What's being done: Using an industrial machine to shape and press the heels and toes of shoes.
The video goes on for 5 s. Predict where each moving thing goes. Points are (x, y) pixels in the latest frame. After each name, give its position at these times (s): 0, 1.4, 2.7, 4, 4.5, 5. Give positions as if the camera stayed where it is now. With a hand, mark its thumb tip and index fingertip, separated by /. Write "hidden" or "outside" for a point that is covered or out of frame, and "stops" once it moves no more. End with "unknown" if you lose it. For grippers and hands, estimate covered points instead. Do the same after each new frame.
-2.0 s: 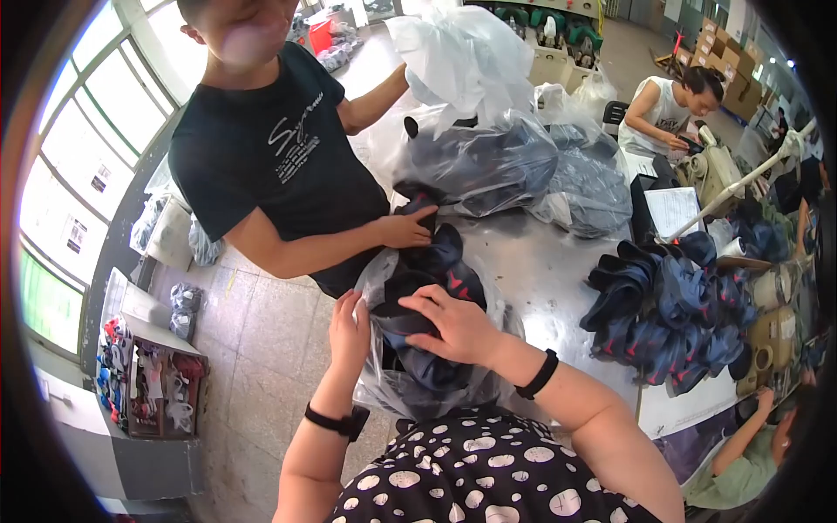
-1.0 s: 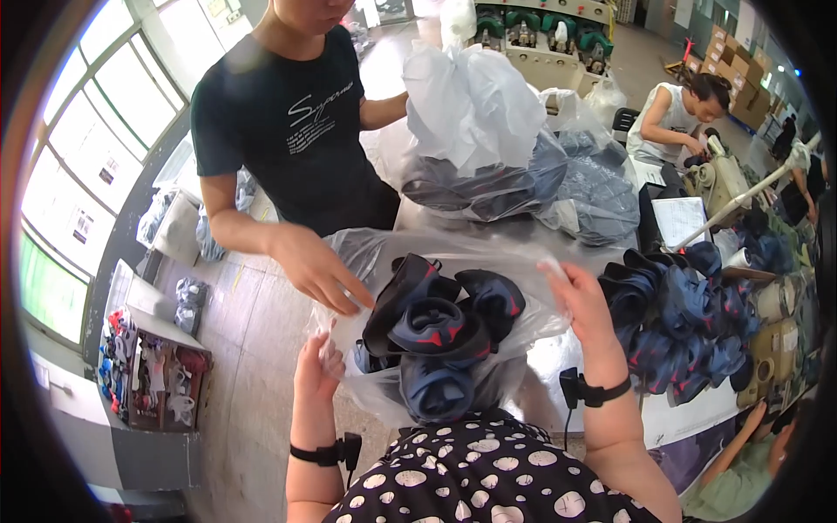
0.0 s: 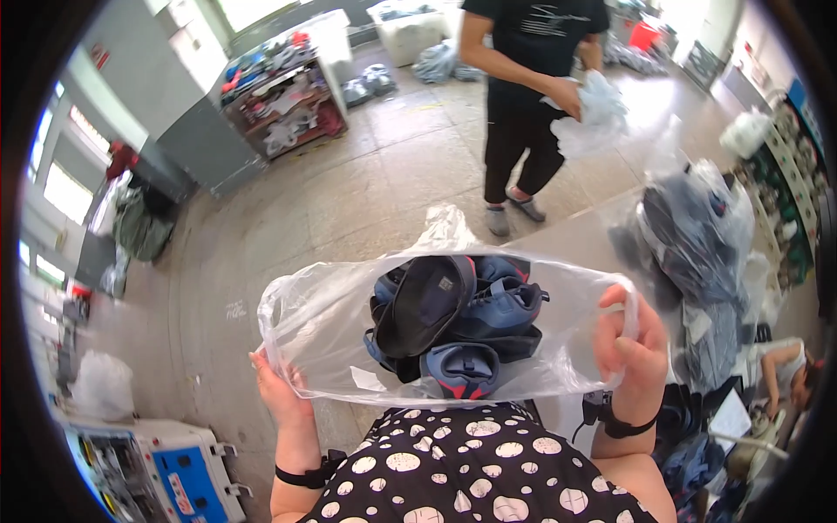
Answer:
clear plastic bag: (442, 324) (135, 399) (73, 385) (72, 417) (79, 416) (79, 419)
bunch of navy shoe uppers: (451, 324) (124, 392) (79, 388) (71, 417) (79, 421) (88, 422)
left hand: (252, 353)/(273, 346) (168, 429)/(161, 445) unknown
right hand: (623, 338)/(602, 304) (128, 359)/(127, 362) unknown

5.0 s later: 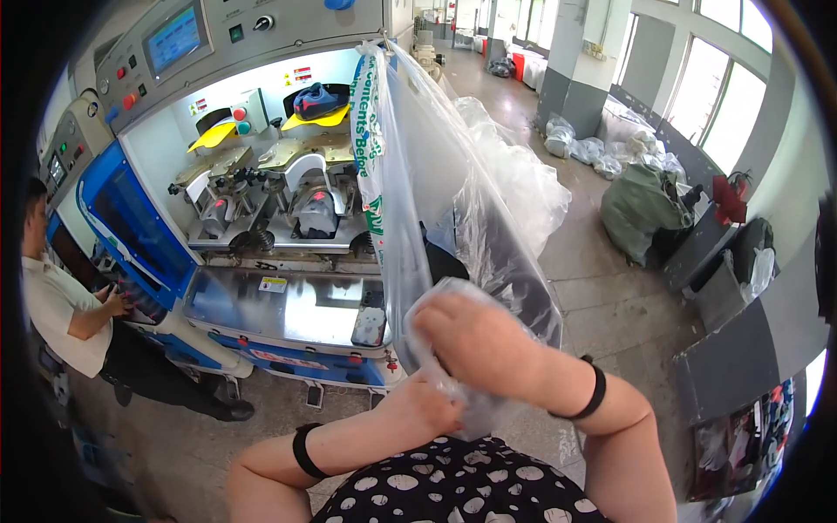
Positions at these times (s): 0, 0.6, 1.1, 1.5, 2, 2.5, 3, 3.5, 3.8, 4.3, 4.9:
clear plastic bag: (460, 255) (448, 253) (446, 219) (446, 230) (433, 245) (419, 319) stops
bunch of navy shoe uppers: (448, 296) (438, 291) (441, 244) (448, 268) (445, 275) (473, 253) (376, 297) (282, 360) (257, 339) (258, 285) hidden
left hand: (474, 430)/(481, 393) (406, 364)/(407, 345) (440, 346)/(442, 318) (421, 371)/(418, 346) (436, 384)/(420, 360) (447, 385)/(435, 350) (389, 342)/(387, 306) (269, 368)/(301, 377) (231, 340)/(265, 356) (233, 300)/(239, 309) (188, 258)/(191, 258)
right hand: (437, 349)/(429, 329) (485, 426)/(499, 410) (456, 339)/(440, 316) (499, 288)/(495, 244) (460, 331)/(448, 300) (517, 270)/(525, 255) (416, 320)/(428, 301) (302, 349)/(316, 339) (280, 324)/(290, 324) (289, 291)/(298, 290) (211, 276)/(229, 248)

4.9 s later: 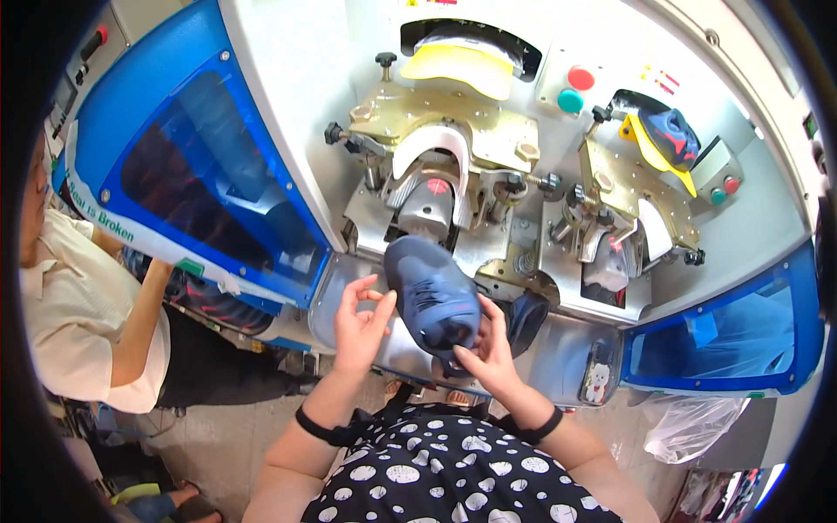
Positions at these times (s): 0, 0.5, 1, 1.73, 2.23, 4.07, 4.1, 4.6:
navy shoe upper with red heel: (434, 301) (409, 220) (469, 45) stops
navy shoe upper with red heel: (670, 135) (670, 135) (670, 135) (663, 129) (654, 254) (606, 262) stops
left hand: (389, 294)/(374, 279) (359, 265)/(394, 261) (336, 291)/(365, 282) (397, 320)/(416, 316) (502, 345)/(511, 352) (594, 279)/(590, 300) stops
right hand: (456, 343)/(482, 292) (426, 296)/(429, 275) (471, 57)/(495, 33) (669, 140)/(686, 127) (645, 298)/(655, 301) (605, 275)/(619, 254) (602, 276)/(614, 255) (604, 276)/(613, 262)

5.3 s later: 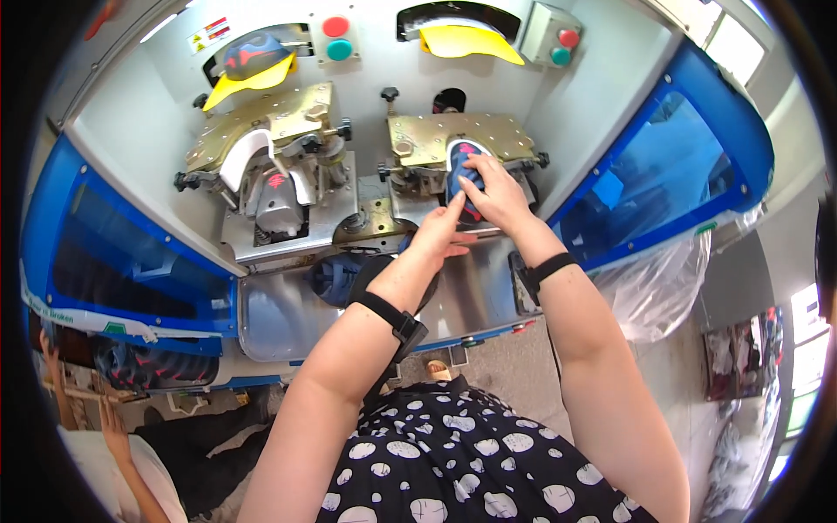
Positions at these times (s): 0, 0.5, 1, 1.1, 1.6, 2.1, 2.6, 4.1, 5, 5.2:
navy shoe upper with red heel: (466, 179) (473, 184) (473, 183) (471, 174) (498, 254) (495, 289) (489, 245) (473, 167) stops
left hand: (463, 191)/(462, 212) (473, 192)/(471, 213) (463, 192)/(469, 212) (462, 187)/(471, 212) (479, 301)/(476, 270) (488, 263)/(478, 262) (485, 307)/(481, 269) (466, 193)/(469, 203) (459, 198)/(468, 217) (459, 199)/(467, 218)
right hand: (464, 182)/(469, 164) (512, 336)/(507, 332) (508, 237)/(519, 209) (478, 194)/(488, 161) (517, 225)/(511, 208) (497, 271)/(500, 254) (507, 191)/(508, 192) (474, 190)/(463, 168) (458, 187)/(463, 173) (458, 187)/(464, 173)

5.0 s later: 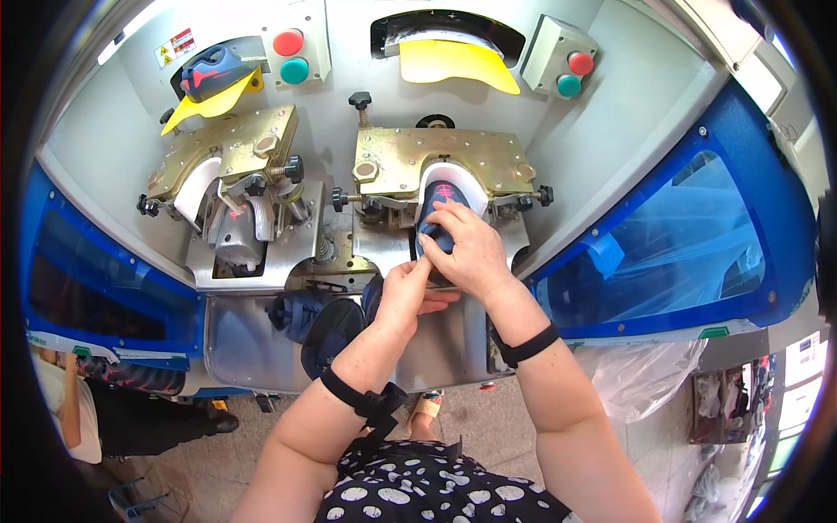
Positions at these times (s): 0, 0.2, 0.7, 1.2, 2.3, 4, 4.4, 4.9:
navy shoe upper with red heel: (371, 298) (371, 298) (371, 298) (371, 298) (361, 357) hidden hidden hidden
left hand: (428, 251)/(438, 271) (427, 252)/(437, 272) (427, 251)/(437, 270) (430, 252)/(438, 270) (374, 382)/(374, 351) (217, 387)/(230, 379) (202, 421)/(214, 417) (209, 391)/(225, 392)
right hand: (426, 239)/(436, 222) (426, 240)/(436, 223) (430, 240)/(436, 221) (430, 243)/(438, 223) (393, 381)/(376, 356) (339, 234)/(341, 218) (234, 298)/(250, 307) (240, 342)/(266, 347)

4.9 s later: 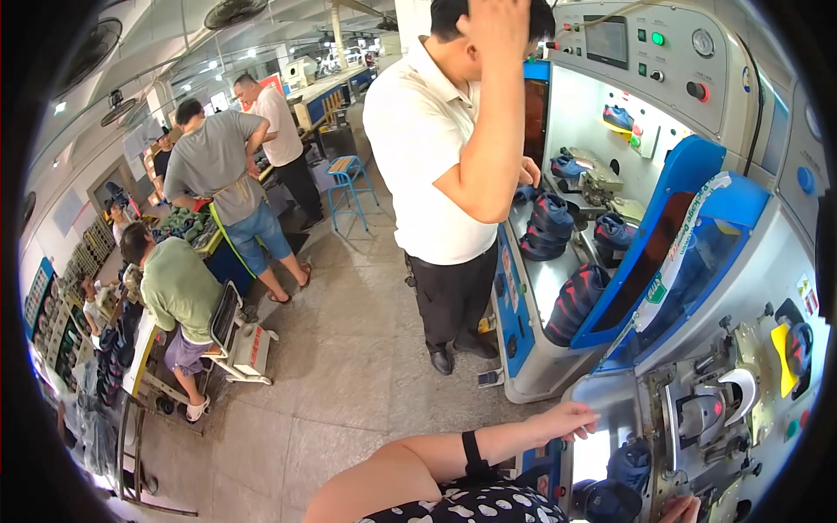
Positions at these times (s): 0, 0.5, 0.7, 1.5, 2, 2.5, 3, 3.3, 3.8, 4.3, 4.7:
navy shoe upper with red heel: (800, 349) (800, 349) (800, 349) (795, 349) (708, 405) (701, 413) (703, 411) (704, 408) (697, 414) stops
navy shoe upper with red heel: (608, 502) (608, 502) (608, 502) (608, 502) (608, 502) (608, 502) (608, 502) (608, 502) (608, 502) (608, 502) (621, 485)
left hand: (597, 414)/(592, 425) (503, 522)/(517, 500) outside/(531, 507) (583, 488)/(587, 472) (666, 401)/(661, 423) (681, 406)/(679, 422) (687, 403)/(682, 419) (685, 404)/(678, 419) (674, 408)/(666, 425) (664, 410)/(654, 427) (609, 449)/(596, 460)
right hand: (692, 493)/(677, 501) (687, 486)/(673, 497) (667, 492)/(657, 498) (798, 361)/(806, 354) (674, 428)/(688, 428) (681, 422)/(687, 428) (685, 419)/(692, 425) (687, 412)/(712, 410) (681, 411)/(705, 404) (662, 450)/(679, 450) (589, 503)/(594, 507)

